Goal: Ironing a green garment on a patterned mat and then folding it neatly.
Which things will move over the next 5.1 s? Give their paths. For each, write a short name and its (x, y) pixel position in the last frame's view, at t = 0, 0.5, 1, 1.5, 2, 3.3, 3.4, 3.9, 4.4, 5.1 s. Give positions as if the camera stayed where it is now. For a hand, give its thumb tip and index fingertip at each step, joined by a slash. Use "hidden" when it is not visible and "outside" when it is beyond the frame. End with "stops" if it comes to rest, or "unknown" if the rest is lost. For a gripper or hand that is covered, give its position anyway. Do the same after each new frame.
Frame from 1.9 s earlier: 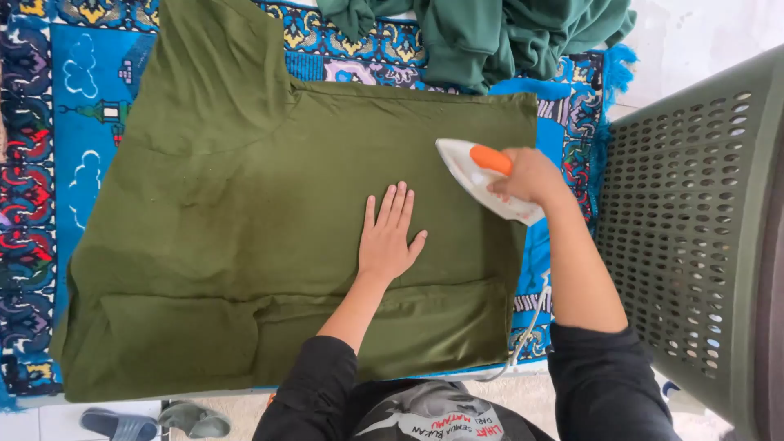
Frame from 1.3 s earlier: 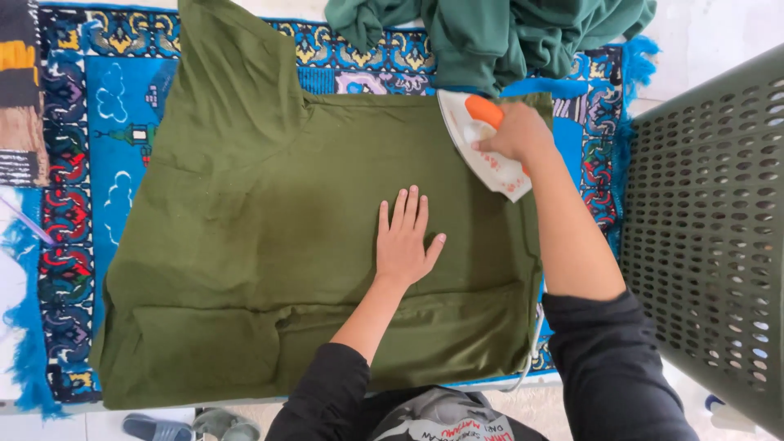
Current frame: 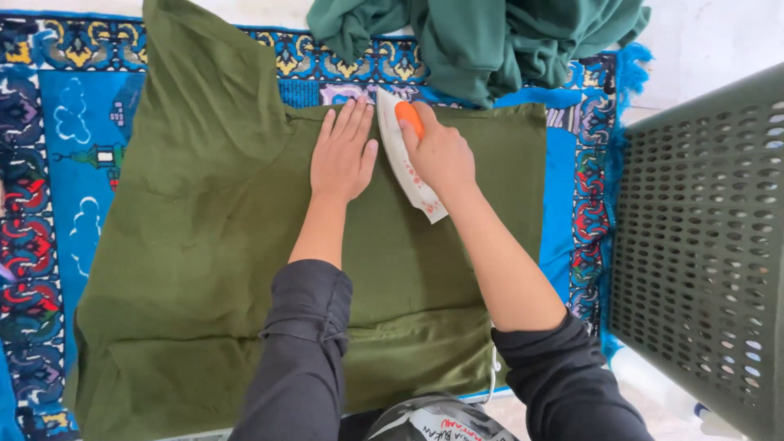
white iron with orange handle: (410, 153) (529, 153) (418, 161) (525, 155) (526, 163) (502, 185) (506, 171) (508, 165) (539, 154) (413, 202)
left hand: (376, 142)/(372, 105) (380, 143)/(371, 104) (376, 143)/(372, 106) (382, 141)/(373, 102) (381, 140)/(375, 103) (381, 140)/(373, 103) (378, 137)/(369, 101) (378, 135)/(361, 101) (377, 136)/(359, 101) (275, 174)/(266, 147)
right hand: (402, 123)/(412, 110) (544, 113)/(553, 106) (408, 129)/(420, 113) (535, 115)/(544, 106) (536, 124)/(542, 119) (509, 155)/(516, 146) (518, 137)/(526, 133) (511, 127)/(517, 122) (552, 115)/(555, 114) (417, 213)/(402, 177)

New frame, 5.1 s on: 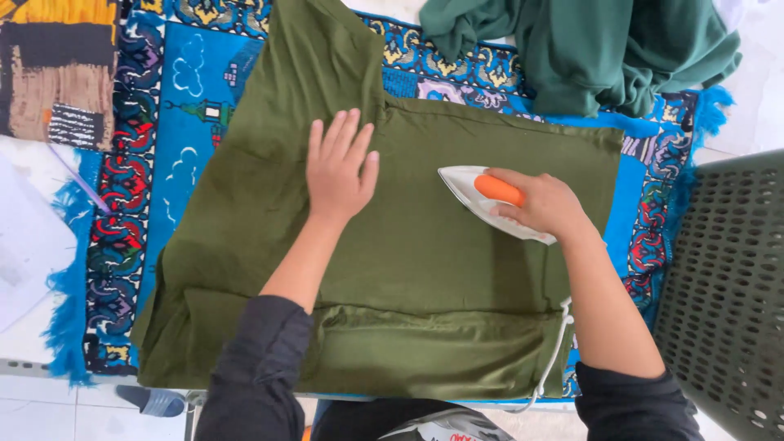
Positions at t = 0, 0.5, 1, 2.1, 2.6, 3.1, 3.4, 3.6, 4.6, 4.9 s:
white iron with orange handle: (495, 201) (444, 169) (412, 172) (290, 219) (279, 211) (310, 247) (256, 230) (319, 265) (236, 176) (322, 246)
left hand: (374, 152)/(371, 125) (251, 169)/(230, 135) (252, 171)/(230, 135) (186, 211)/(193, 222) (176, 208)/(186, 222) (181, 207)/(187, 219) (179, 207)/(185, 220) (174, 206)/(180, 219) (170, 204)/(177, 230) (179, 205)/(183, 218)
right hand: (498, 212)/(487, 176) (444, 176)/(435, 139) (413, 177)/(397, 139) (293, 230)/(265, 206) (285, 222)/(261, 191) (316, 266)/(288, 232) (266, 248)/(239, 207) (322, 280)/(300, 248) (247, 178)/(224, 146) (333, 261)/(307, 226)

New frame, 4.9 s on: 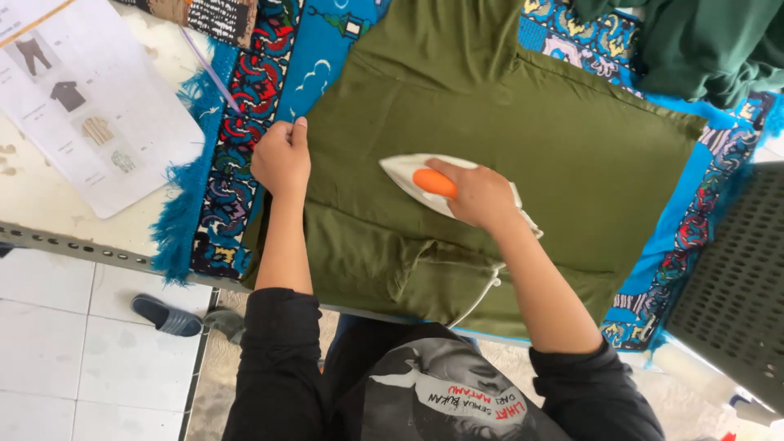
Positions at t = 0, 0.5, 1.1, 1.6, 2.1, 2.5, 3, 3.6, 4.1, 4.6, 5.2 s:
white iron with orange handle: (441, 184) (534, 237) (604, 252) (695, 309) (678, 365) (692, 357) (697, 343) stops
olive green shirt: (466, 184) (470, 187) (477, 196) (477, 196) (477, 196) (477, 196) (477, 196) (476, 204) (477, 208) (469, 205) (488, 195)
left hand: (302, 124)/(299, 138) (306, 118)/(292, 129) (439, 223)/(419, 191) (487, 287)/(488, 257) (500, 341)/(511, 309) (548, 321)/(549, 287) (513, 345)/(530, 323) (268, 283)/(242, 286) (253, 289)/(241, 281) (257, 287)/(244, 280) (367, 291)/(354, 266)
right hand: (457, 198)/(432, 163) (540, 249)/(518, 216) (615, 252)/(611, 217) (689, 321)/(707, 323) (650, 362)/(665, 373) (673, 357)/(684, 362) (671, 338)/(682, 345) (567, 340)/(593, 345) (585, 337)/(596, 343) (592, 342)/(595, 344) (560, 333)/(583, 319)

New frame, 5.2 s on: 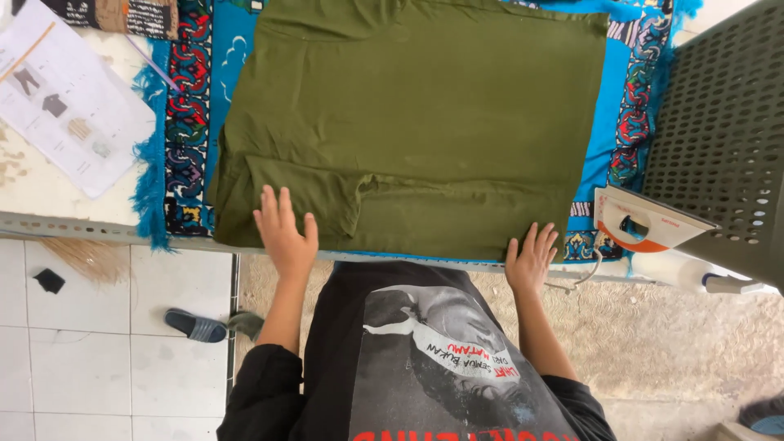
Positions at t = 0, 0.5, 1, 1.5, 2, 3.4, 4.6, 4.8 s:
olive green shirt: (407, 132) (407, 132) (407, 132) (436, 127) (408, 155) (393, 179) stops
left hand: (306, 214)/(285, 189) (274, 96)/(256, 72) outside outside (232, 44)/(238, 43) (255, 247)/(259, 227) (267, 261)/(253, 243) (260, 234)/(239, 222)
right hand: (514, 241)/(535, 225) (536, 196)/(540, 198) (581, 66)/(577, 40) (579, 49)/(581, 33) (591, 119)/(587, 114) (569, 227)/(575, 201) (568, 223)/(586, 204) (532, 220)/(554, 198)

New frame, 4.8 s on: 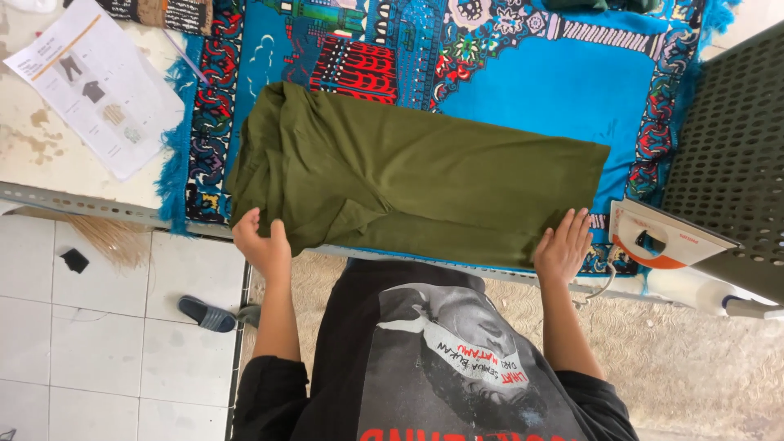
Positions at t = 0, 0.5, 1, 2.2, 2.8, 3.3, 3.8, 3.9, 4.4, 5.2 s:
olive green shirt: (410, 184) (426, 188) (425, 187) (409, 181) (413, 184) (418, 184) (417, 181) (415, 179) (407, 182) (405, 177)
left hand: (277, 225)/(259, 212) (309, 96)/(289, 106) (265, 90)/(255, 84) (375, 232)/(382, 196) (331, 221)/(345, 208) (327, 233)/(341, 219) (331, 243)/(331, 222) (307, 235)/(292, 216) (283, 233)/(282, 232) (228, 118)/(214, 98)
right hand: (549, 230)/(572, 209) (537, 231)/(560, 211) (537, 230)/(560, 210) (534, 228)/(568, 206) (554, 249)/(556, 221) (571, 247)/(567, 219) (558, 246)/(571, 219) (547, 245)/(561, 218) (519, 241)/(537, 216) (409, 201)/(415, 169)

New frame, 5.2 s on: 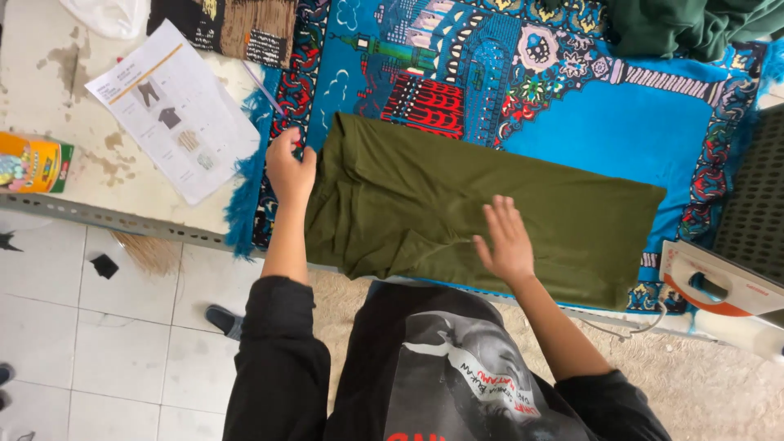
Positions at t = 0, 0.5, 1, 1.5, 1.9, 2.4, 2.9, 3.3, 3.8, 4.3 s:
left hand: (308, 152)/(299, 133) (338, 123)/(346, 116) (323, 117)/(333, 115) (383, 158)/(366, 126) (380, 163)/(366, 125) (386, 163)/(371, 121) (429, 212)/(426, 179) (415, 243)/(427, 231) (416, 259)/(427, 252) (468, 251)/(464, 237)
right hand: (476, 236)/(487, 206) (367, 211)/(361, 208) (377, 206)/(358, 199) (445, 167)/(455, 139) (481, 175)/(495, 148) (624, 195)/(649, 179) (572, 244)/(602, 213) (599, 275)/(602, 259) (617, 274)/(615, 270) (625, 253)/(648, 237)

